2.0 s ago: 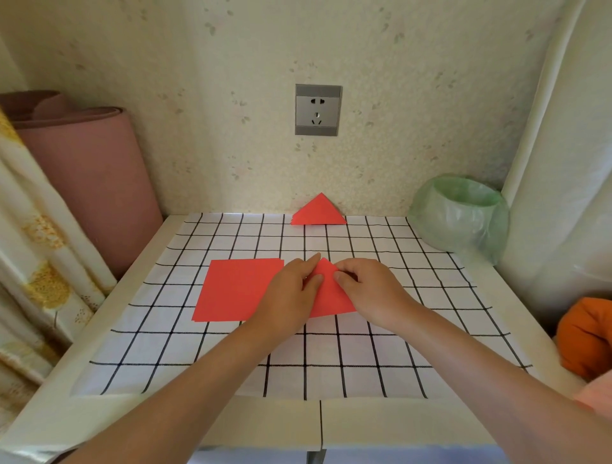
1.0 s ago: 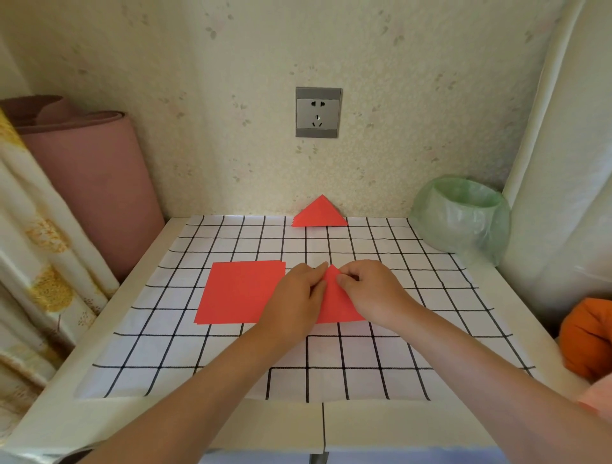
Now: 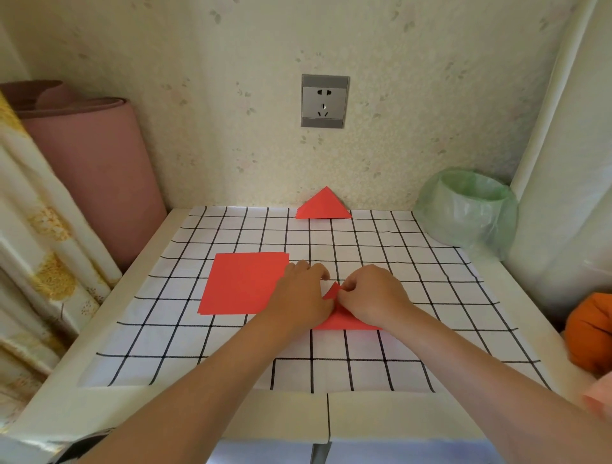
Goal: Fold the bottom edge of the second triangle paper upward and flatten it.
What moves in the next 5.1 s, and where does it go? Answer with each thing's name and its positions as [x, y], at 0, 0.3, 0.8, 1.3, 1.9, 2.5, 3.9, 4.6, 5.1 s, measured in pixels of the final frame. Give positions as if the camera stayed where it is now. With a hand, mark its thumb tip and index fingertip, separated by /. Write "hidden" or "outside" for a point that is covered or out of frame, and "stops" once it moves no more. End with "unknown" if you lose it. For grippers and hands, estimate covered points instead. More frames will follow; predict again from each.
left hand: [333, 296]/[328, 274] [335, 296]/[329, 279] [330, 316]/[342, 324] [333, 352]/[344, 348] [332, 351]/[344, 341] [273, 339]/[279, 333] [386, 377]/[376, 330] [385, 372]/[366, 345] [291, 339]/[285, 339]
right hand: [341, 290]/[346, 303] [337, 288]/[333, 287] [341, 287]/[344, 297] [341, 302]/[337, 299] [365, 350]/[361, 356] [365, 350]/[358, 354] [397, 350]/[397, 355] [396, 355]/[385, 350] [389, 350]/[397, 365]

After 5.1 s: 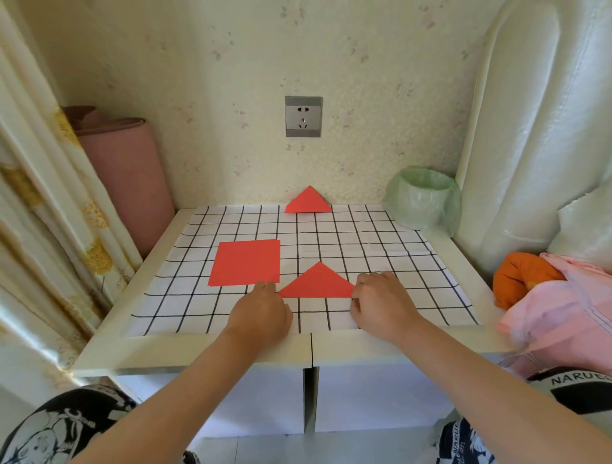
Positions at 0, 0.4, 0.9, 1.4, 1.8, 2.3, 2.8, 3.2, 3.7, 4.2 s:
red paper sheet: [319, 284] [325, 282] [331, 279] [331, 272] [313, 267] [305, 278] [282, 258] [298, 263] [307, 254] [297, 267]
left hand: [282, 297]/[278, 300] [313, 291]/[318, 276] [326, 288]/[324, 286] [332, 273]/[332, 275] [313, 246]/[314, 253] [310, 251]/[309, 257] [278, 237]/[276, 245] [300, 243]/[305, 245] [267, 250]/[267, 257] [303, 248]/[307, 245]
right hand: [358, 303]/[364, 314] [346, 288]/[352, 292] [354, 289]/[357, 293] [341, 270]/[339, 272] [335, 248]/[331, 243] [318, 255]/[318, 259] [340, 239]/[340, 244] [310, 245]/[308, 249] [328, 235]/[326, 239] [310, 239]/[309, 244]

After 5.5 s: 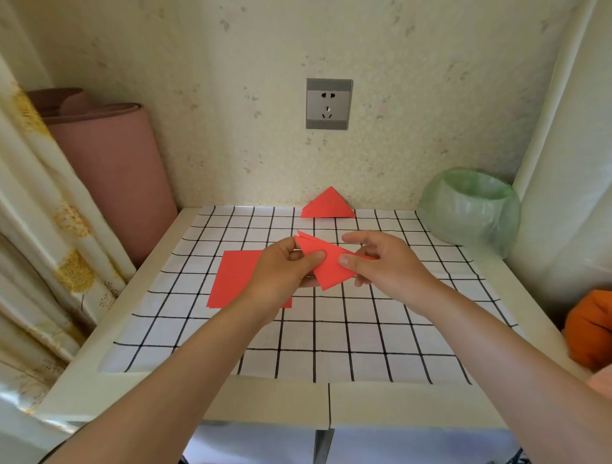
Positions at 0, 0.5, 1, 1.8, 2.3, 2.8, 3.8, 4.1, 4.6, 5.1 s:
red paper sheet: [330, 263] [337, 275] [340, 275] [339, 309] [345, 306] [353, 302] [358, 303] [348, 307] [345, 309] [340, 309]
left hand: [321, 255]/[324, 248] [319, 258]/[325, 250] [317, 256]/[324, 250] [314, 297]/[321, 298] [346, 311]/[331, 312] [351, 314]/[354, 313] [362, 323]/[360, 321] [351, 333]/[345, 342] [332, 321]/[339, 298] [326, 318]/[323, 289]
right hand: [340, 257]/[340, 242] [347, 270]/[344, 268] [350, 268]/[348, 267] [339, 299]/[346, 294] [341, 305]/[350, 294] [366, 323]/[353, 327] [381, 315]/[368, 317] [379, 311]/[366, 313] [374, 313]/[362, 315] [358, 308]/[353, 307]

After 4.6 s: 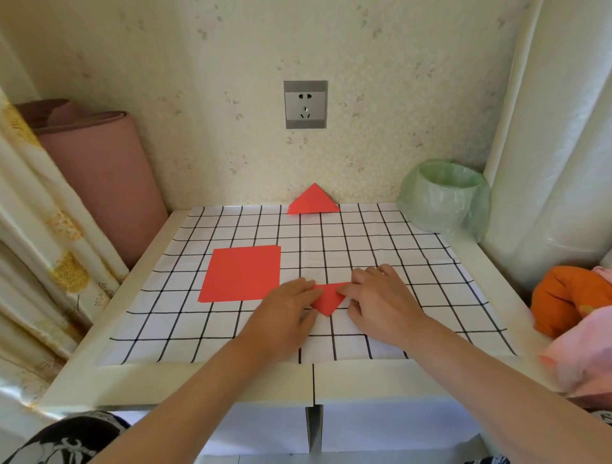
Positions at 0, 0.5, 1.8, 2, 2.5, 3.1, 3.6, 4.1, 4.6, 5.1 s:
red paper sheet: [328, 297] [323, 296] [319, 280] [316, 285] [320, 278] [320, 270] [322, 272] [317, 292] [322, 295] [292, 280]
left hand: [315, 307]/[322, 287] [310, 305]/[307, 279] [307, 256]/[314, 265] [308, 266]/[312, 270] [313, 285]/[314, 294] [317, 285]/[321, 291] [323, 291]/[323, 295] [313, 266]/[314, 268] [316, 269]/[315, 277] [282, 258]/[284, 266]
right hand: [354, 298]/[345, 302] [340, 295]/[337, 295] [327, 262]/[325, 271] [321, 267]/[320, 276] [320, 266]/[322, 272] [316, 265]/[320, 270] [319, 276]/[325, 279] [316, 292]/[321, 294] [322, 271]/[320, 278] [341, 254]/[334, 258]

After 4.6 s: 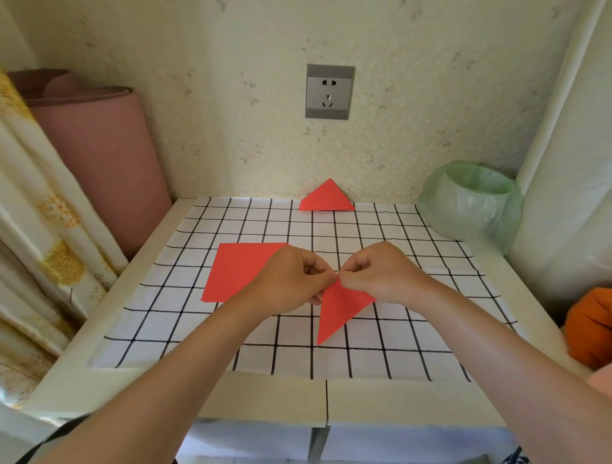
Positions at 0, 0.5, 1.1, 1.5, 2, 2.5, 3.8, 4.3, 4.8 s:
red paper sheet: [339, 304] [308, 286] [323, 300] [309, 288] [324, 302] [310, 287] [340, 262] [321, 253] [324, 206]
left hand: [334, 275]/[332, 284] [297, 261]/[299, 270] [316, 272]/[317, 280] [299, 262]/[302, 271] [321, 272]/[323, 280] [302, 260]/[305, 267] [301, 253]/[306, 261] [301, 244]/[304, 239] [304, 215]/[306, 214]
right hand: [341, 278]/[338, 286] [362, 260]/[353, 263] [343, 283]/[342, 291] [354, 277]/[353, 288] [327, 274]/[323, 281] [349, 272]/[348, 284] [337, 233]/[334, 234] [318, 230]/[315, 227] [344, 213]/[339, 212]

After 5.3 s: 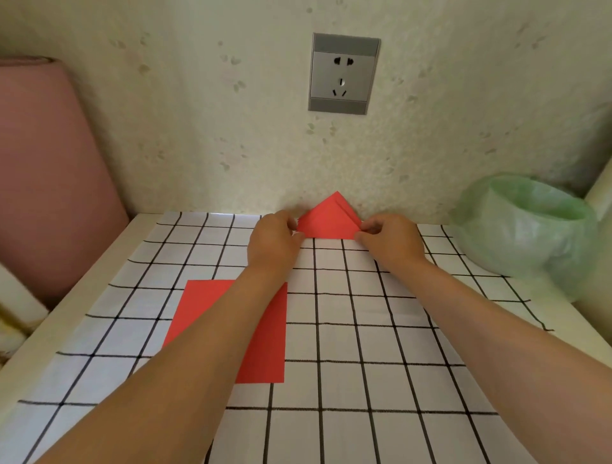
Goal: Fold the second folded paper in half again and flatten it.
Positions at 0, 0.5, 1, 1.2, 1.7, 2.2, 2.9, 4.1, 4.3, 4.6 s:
red paper sheet: [252, 337] [252, 337] [252, 337] [230, 331] [228, 329] [251, 344] [358, 361] [372, 357] [370, 356] [360, 346]
left hand: [297, 232]/[294, 226] [297, 230]/[290, 223] [246, 310]/[258, 290] [241, 375]/[229, 299] [222, 362]/[222, 310] [213, 349]/[241, 321] [351, 395]/[366, 380] [368, 374]/[366, 388] [360, 353]/[363, 355] [354, 337]/[351, 295]
right hand: [355, 233]/[358, 228] [354, 231]/[362, 224] [258, 333]/[248, 301] [253, 387]/[237, 322] [249, 372]/[240, 325] [250, 400]/[258, 299] [370, 395]/[395, 400] [369, 327]/[364, 299] [368, 328]/[359, 318] [365, 314]/[364, 330]

